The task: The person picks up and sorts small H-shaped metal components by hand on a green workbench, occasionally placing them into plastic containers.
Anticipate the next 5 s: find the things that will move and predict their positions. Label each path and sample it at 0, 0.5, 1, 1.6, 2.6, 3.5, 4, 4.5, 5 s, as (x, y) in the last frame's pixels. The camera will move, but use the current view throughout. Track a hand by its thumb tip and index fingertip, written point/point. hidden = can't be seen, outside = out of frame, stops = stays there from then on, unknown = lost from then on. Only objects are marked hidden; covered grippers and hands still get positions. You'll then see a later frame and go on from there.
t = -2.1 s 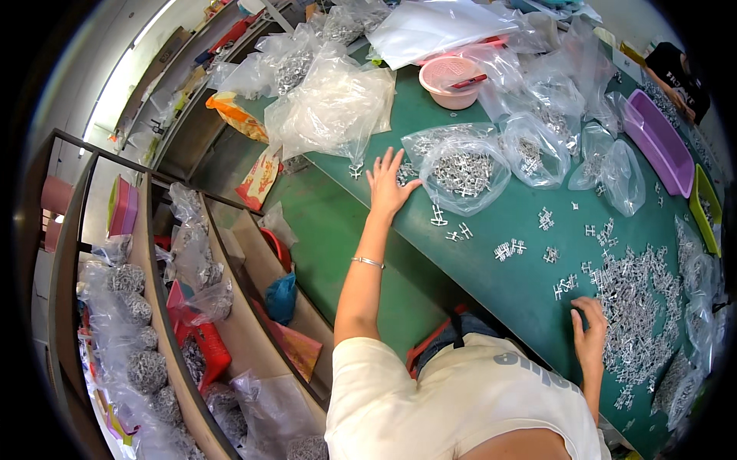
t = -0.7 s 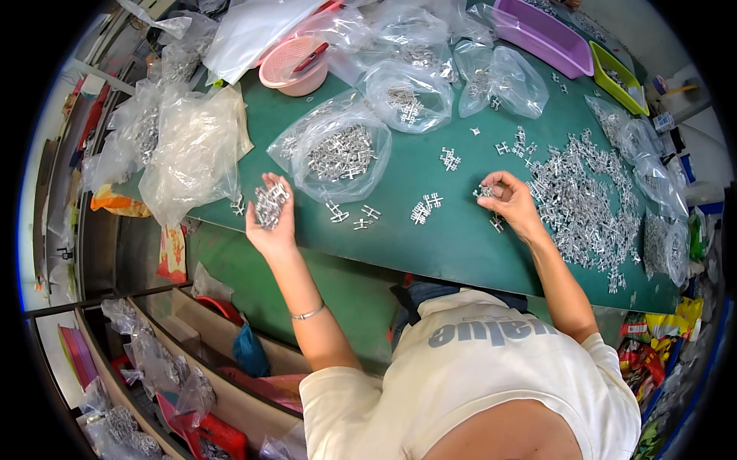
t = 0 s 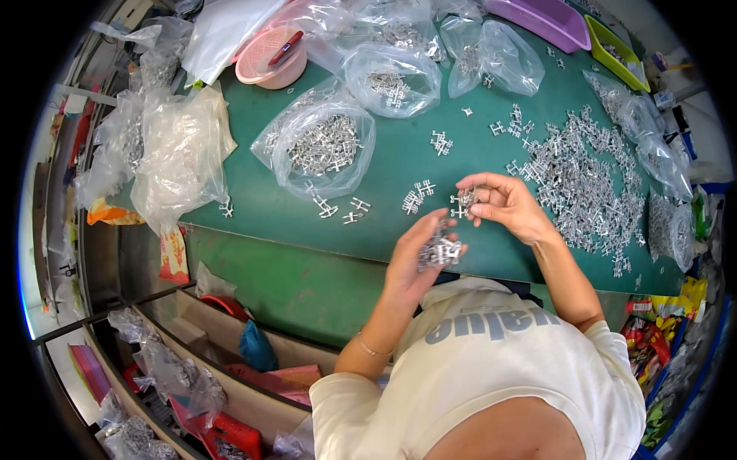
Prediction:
large handful of H-shaped metal pieces: (439, 250) (449, 230) (443, 229) (442, 239) (421, 255) (486, 203) (549, 115) (552, 12) (553, 4)
left hand: (430, 220)/(444, 213) (460, 220)/(460, 212) (454, 217)/(457, 215) (462, 234)/(460, 231) (401, 233)/(412, 216) (465, 180)/(482, 169) (546, 91)/(555, 93) outside outside
right hand: (471, 206)/(459, 187) (475, 201)/(469, 203) (491, 189)/(482, 197) (468, 211)/(464, 207) (451, 152)/(455, 133) (520, 198)/(516, 174) (612, 229)/(613, 221) (612, 267)/(619, 262) (602, 272)/(606, 267)

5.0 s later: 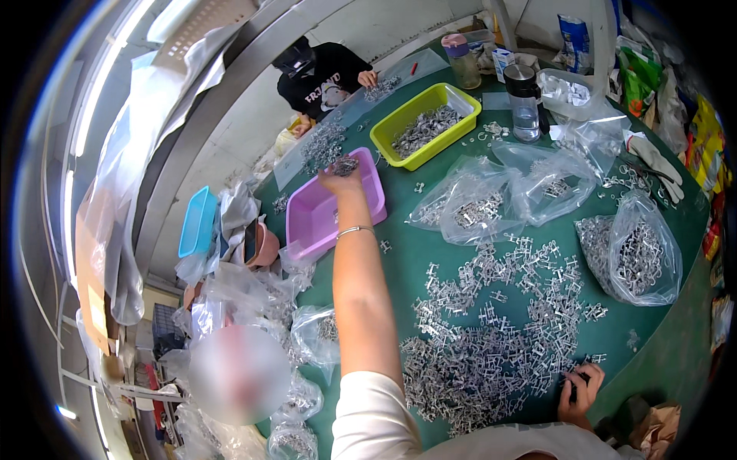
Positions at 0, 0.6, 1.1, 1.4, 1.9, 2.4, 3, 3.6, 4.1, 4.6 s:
large handful of H-shaped metal pieces: (343, 167) (344, 161) (345, 165) (336, 164) (327, 149) hidden hidden hidden hidden hidden
black-handled pliers: (640, 176) (640, 176) (640, 176) (640, 176) (640, 176) (640, 176) (645, 175) (454, 98) (382, 150) (357, 163)
small stack of H-shaped metal pieces: hidden hidden hidden hidden hidden hidden (393, 435) (376, 450) stops
left hand: (318, 169)/(330, 160) (323, 162)/(333, 149) (321, 166)/(337, 157) (319, 156)/(329, 144) (321, 123)/(330, 128) (328, 137)/(331, 133) (399, 428)/(393, 418) (404, 453)/(385, 448) (408, 455)/(389, 453) (409, 459)/(396, 456)
right hand: (568, 384)/(569, 377) (568, 387)/(569, 382) (572, 388)/(569, 383) (572, 389)/(569, 384) (573, 394)/(569, 389) (611, 374)/(613, 371) (661, 186)/(660, 183) (482, 94)/(483, 85) (376, 137)/(377, 136) (371, 149)/(371, 149)

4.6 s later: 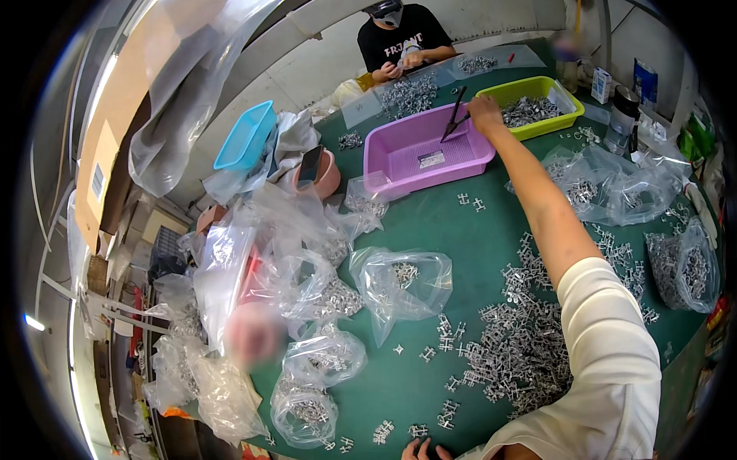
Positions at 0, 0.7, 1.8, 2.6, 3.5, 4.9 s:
black-handled pliers: (454, 120) (455, 117) (455, 122) (511, 79) (560, 100) hidden
right hand: (473, 111)/(471, 111) (470, 115)/(470, 108) (495, 153)/(488, 141) (519, 86)/(521, 86) (577, 104)/(578, 103) (509, 328)/(499, 303)

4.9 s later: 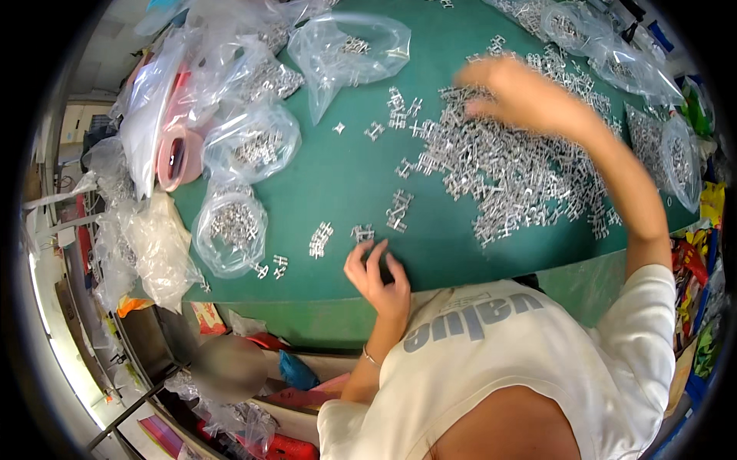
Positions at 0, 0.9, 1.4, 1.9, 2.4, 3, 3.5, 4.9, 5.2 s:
small stack of H-shaped metal pieces: (363, 232) (370, 216) hidden hidden hidden hidden hidden hidden hidden
handful of H-shaped metal pieces: hidden hidden (439, 231) (457, 196) (483, 147) (491, 170) (479, 195) hidden (538, 196)
left hand: (388, 257)/(383, 242) (374, 229)/(361, 203) (418, 233)/(406, 206) (427, 188)/(426, 168) (387, 135)/(381, 123) (404, 119)/(393, 106) (446, 176)/(450, 182) (481, 223)/(475, 203) (466, 227)/(466, 201)
right hand: (478, 110)/(466, 81) (412, 199)/(406, 186) (438, 200)/(423, 217) (455, 166)/(436, 176) (464, 107)/(457, 131) (468, 136)/(446, 141) (463, 169)/(447, 174) (499, 209)/(490, 191) (516, 196)/(517, 194)

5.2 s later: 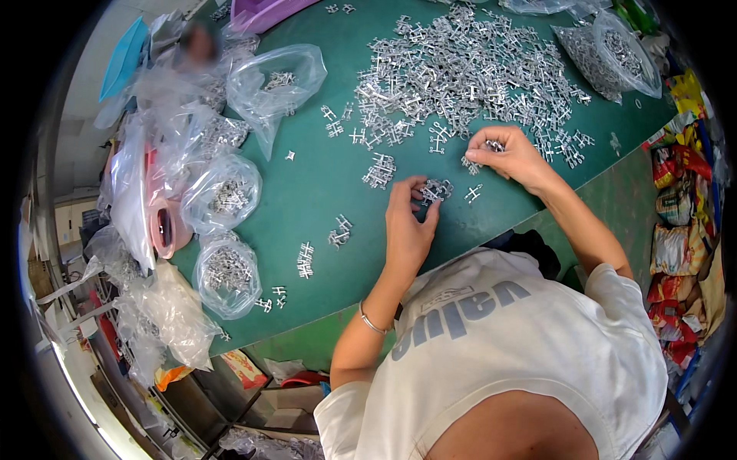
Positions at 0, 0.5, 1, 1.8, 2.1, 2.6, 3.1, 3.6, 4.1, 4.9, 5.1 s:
handful of H-shaped metal pieces: (491, 147) (474, 174) (467, 178) (458, 185) (493, 151) (470, 175) (447, 199) (507, 153) (476, 177) (464, 207) (465, 208)
left hand: (434, 204)/(424, 180) (414, 196)/(408, 176) (410, 191)/(414, 177) (428, 192)/(442, 196) (431, 185)/(424, 163) (395, 186)/(406, 171) (424, 198)/(416, 175) (459, 192)/(440, 155) (441, 177)/(457, 168) (307, 254)/(310, 237) (239, 218)/(246, 202)
right hand: (468, 156)/(470, 154) (454, 164)/(455, 172) (445, 169)/(444, 175) (445, 190)/(439, 184) (495, 118)/(479, 126) (439, 159)/(440, 147) (428, 170)/(420, 188) (486, 157)/(482, 139) (457, 184)/(452, 172) (439, 187)/(440, 200) (438, 186)/(439, 198)

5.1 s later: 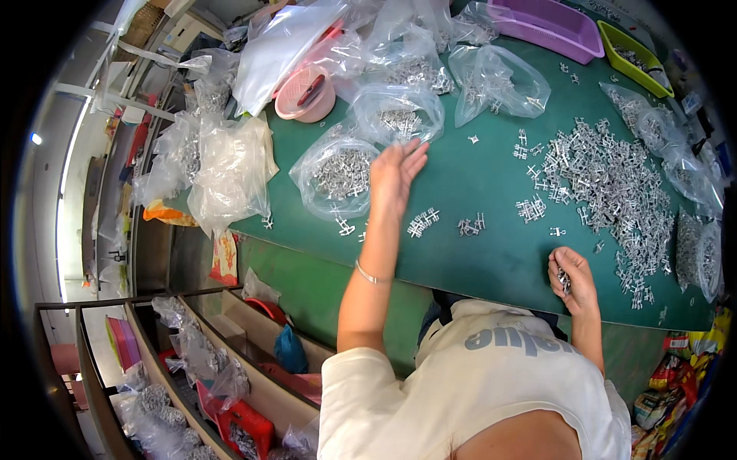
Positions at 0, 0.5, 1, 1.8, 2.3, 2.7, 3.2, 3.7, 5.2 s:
handful of H-shaped metal pieces: (563, 279) (564, 281) (566, 283) (555, 262) (603, 262) (626, 250) (641, 139) hidden hidden
left hand: (398, 143)/(409, 137) (424, 187)/(418, 169) (394, 121)/(391, 112) (542, 238)/(559, 245) (591, 238)/(602, 245) (581, 240)/(581, 226) (610, 178)/(604, 160) (647, 103)/(644, 99) (542, 164)/(549, 153)
right hand: (559, 251)/(552, 259) (555, 254)/(547, 258) (560, 255)/(553, 259) (572, 251)/(558, 247) (613, 248)/(607, 243) (635, 233)/(631, 232) (645, 129)/(642, 126) (650, 139)/(649, 137) (655, 211)/(660, 203)

